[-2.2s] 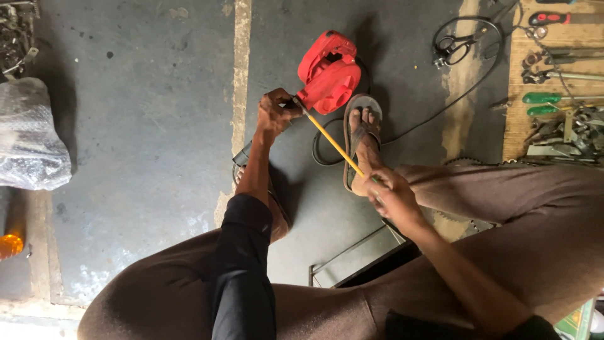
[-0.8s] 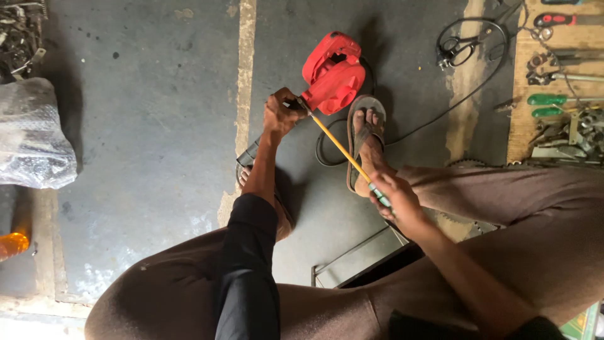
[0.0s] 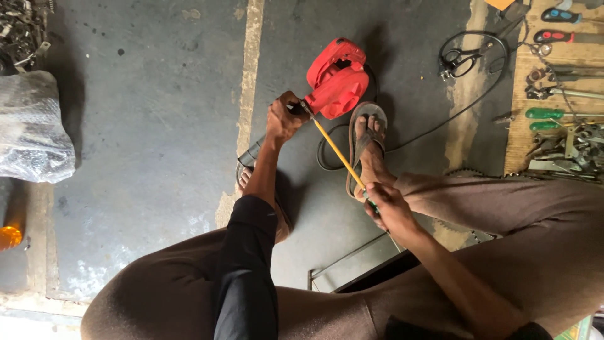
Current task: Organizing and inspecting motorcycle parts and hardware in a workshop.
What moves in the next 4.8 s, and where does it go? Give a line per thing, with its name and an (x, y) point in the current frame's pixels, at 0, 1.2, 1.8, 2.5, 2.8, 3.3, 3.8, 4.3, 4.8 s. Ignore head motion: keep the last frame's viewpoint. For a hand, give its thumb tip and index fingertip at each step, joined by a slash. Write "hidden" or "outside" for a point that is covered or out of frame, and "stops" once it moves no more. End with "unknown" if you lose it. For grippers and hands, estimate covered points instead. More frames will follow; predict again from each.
screwdriver with green handle and yellow shaft: (347, 165) (324, 213) stops
black blower nozzle with hose clamp: (270, 135) (255, 137) (245, 150) outside outside outside outside outside outside
red electric blower: (337, 79) (329, 91) (340, 81) hidden hidden hidden hidden hidden hidden
left hand: (309, 115)/(298, 105) (294, 129)/(287, 116) (283, 124)/(274, 121) outside/(461, 302) outside outside outside outside outside
right hand: (368, 188)/(366, 195) (328, 166)/(330, 161) (340, 140)/(329, 107) outside outside outside outside unknown

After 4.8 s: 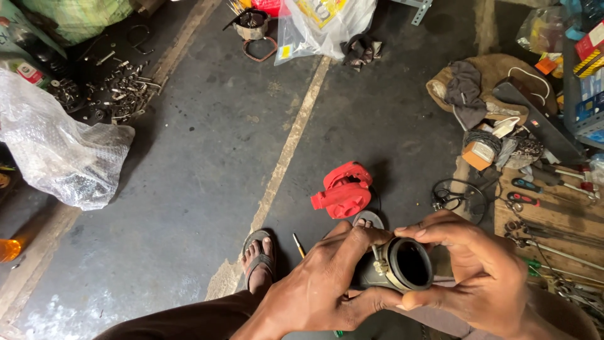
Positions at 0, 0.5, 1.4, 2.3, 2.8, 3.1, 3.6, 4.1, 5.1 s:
black blower nozzle with hose clamp: (382, 267) (382, 267) (375, 270) (374, 270) (371, 271) (367, 271) (361, 285) (379, 273) (366, 266)
left hand: (400, 308)/(386, 241) (391, 306)/(385, 247) (365, 289)/(376, 259) (364, 289)/(384, 253) (390, 309)/(375, 250) (396, 305)/(374, 246) (380, 269)/(366, 216) (340, 223)/(344, 213) (327, 203)/(332, 199)
right hand: (406, 300)/(419, 232) (398, 307)/(414, 241) (393, 305)/(417, 257) (391, 304)/(414, 261) (400, 310)/(415, 246) (402, 298)/(409, 235) (400, 245)/(391, 223) (391, 205)/(371, 209) (385, 212)/(372, 207)

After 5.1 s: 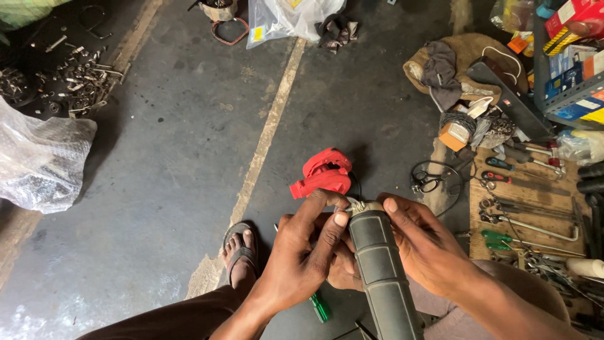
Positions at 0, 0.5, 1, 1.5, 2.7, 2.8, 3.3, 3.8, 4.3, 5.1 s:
black blower nozzle with hose clamp: (385, 279) (391, 280) (397, 276) (399, 278) (382, 286) (381, 286) (378, 258) (394, 258) (394, 251) (380, 243)
left hand: (346, 218)/(350, 211) (346, 220)/(356, 213) (344, 221)/(360, 211) (351, 225)/(365, 212) (364, 245)/(364, 216) (364, 246)/(365, 217) (383, 290)/(380, 232) (385, 293)/(387, 241) (382, 284)/(386, 240) (366, 260)/(390, 232)
right hand: (397, 217)/(382, 210) (399, 206)/(377, 210) (399, 203)/(379, 214) (401, 206)/(378, 209) (412, 218)/(394, 227) (413, 221)/(396, 229) (429, 259)/(419, 253) (422, 261)/(424, 263) (430, 262)/(422, 260) (389, 282)/(406, 201)

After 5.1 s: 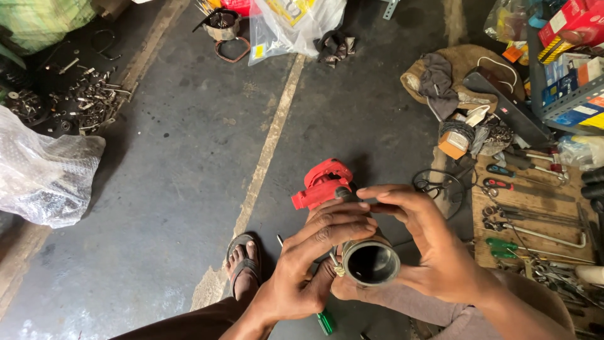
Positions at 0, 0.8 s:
black blower nozzle with hose clamp: (361, 241) (375, 193)
left hand: (348, 259)/(368, 229) (335, 219)/(327, 177)
right hand: (372, 278)/(383, 199) (381, 208)/(383, 171)

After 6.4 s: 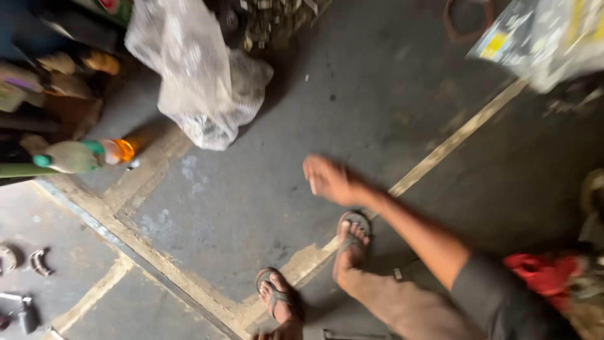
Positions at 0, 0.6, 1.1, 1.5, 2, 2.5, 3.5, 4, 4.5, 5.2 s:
bubble-wrapped package: (200, 76) (195, 33) (208, 109) (202, 78) outside stops
left hand: (275, 336)/(267, 324) (238, 79)/(171, 42) (247, 162)/(248, 154) (261, 155)/(261, 153) (273, 75)/(271, 70) (252, 59)/(235, 56) outside outside outside outside
right hand: (313, 181)/(313, 176) (483, 158)/(483, 154) outside outside outside outside outside outside outside outside

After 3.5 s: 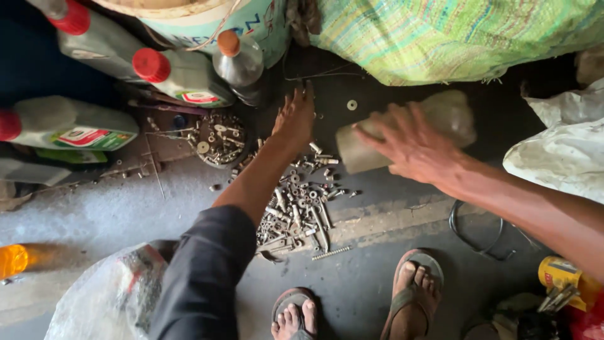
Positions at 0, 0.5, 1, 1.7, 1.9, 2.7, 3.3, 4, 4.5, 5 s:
cut translucent plastic bottle: (406, 132) (451, 124) (462, 130) (468, 134) (449, 125) (384, 126) (366, 142) (348, 175) (351, 170) (347, 119)
handful of nuts and bolts: (294, 179) (310, 165) (312, 166) (317, 173) (303, 165) (296, 183) (269, 202) (300, 197) (351, 177) hidden
left hand: (312, 133)/(310, 79) (320, 168)/(325, 160) (326, 151)/(326, 135) (330, 164)/(330, 160) (305, 146)/(307, 109) (297, 177)/(312, 157) (272, 227)/(264, 182) (307, 198)/(312, 191) (301, 258)/(310, 223) (255, 198)/(217, 168)
right hand: (393, 173)/(355, 130) (419, 160)/(410, 98) (428, 163)/(426, 99) (436, 167)/(429, 105) (422, 157)/(409, 98) (379, 159)/(341, 122) (365, 173)/(317, 153) (341, 209)/(302, 172) (357, 205)/(350, 150) (337, 151)/(299, 113)

